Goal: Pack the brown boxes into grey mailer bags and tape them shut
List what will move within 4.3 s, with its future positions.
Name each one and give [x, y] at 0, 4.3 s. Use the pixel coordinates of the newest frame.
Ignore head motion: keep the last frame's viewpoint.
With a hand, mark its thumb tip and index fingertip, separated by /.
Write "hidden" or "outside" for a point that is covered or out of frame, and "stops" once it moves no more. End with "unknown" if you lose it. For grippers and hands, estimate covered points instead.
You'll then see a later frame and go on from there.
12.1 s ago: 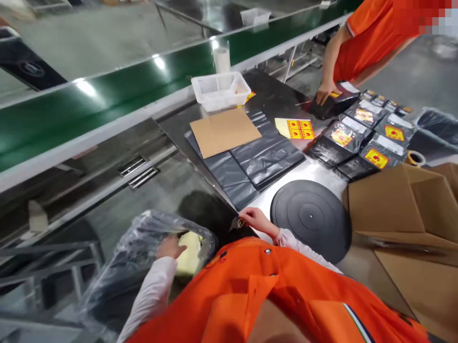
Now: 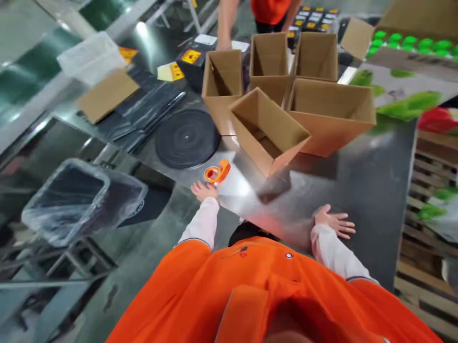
right hand: [330, 207]/[347, 217] [118, 290]/[117, 256]

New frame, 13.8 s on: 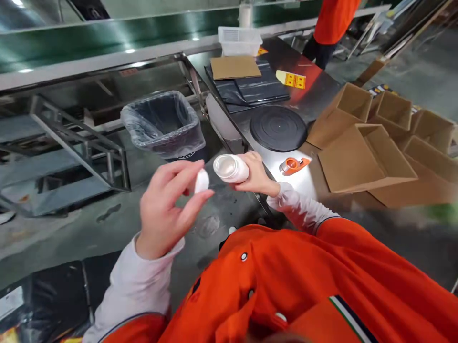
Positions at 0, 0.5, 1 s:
small white plastic bottle: [233, 169] [261, 184] [263, 171]
white bottle cap: [202, 181] [266, 175] [272, 154]
left hand: [208, 188]/[201, 164] [272, 188]/[273, 174] [284, 157]/[280, 147]
right hand: [229, 184]/[227, 161] [256, 201]/[256, 187] [261, 194]/[266, 180]

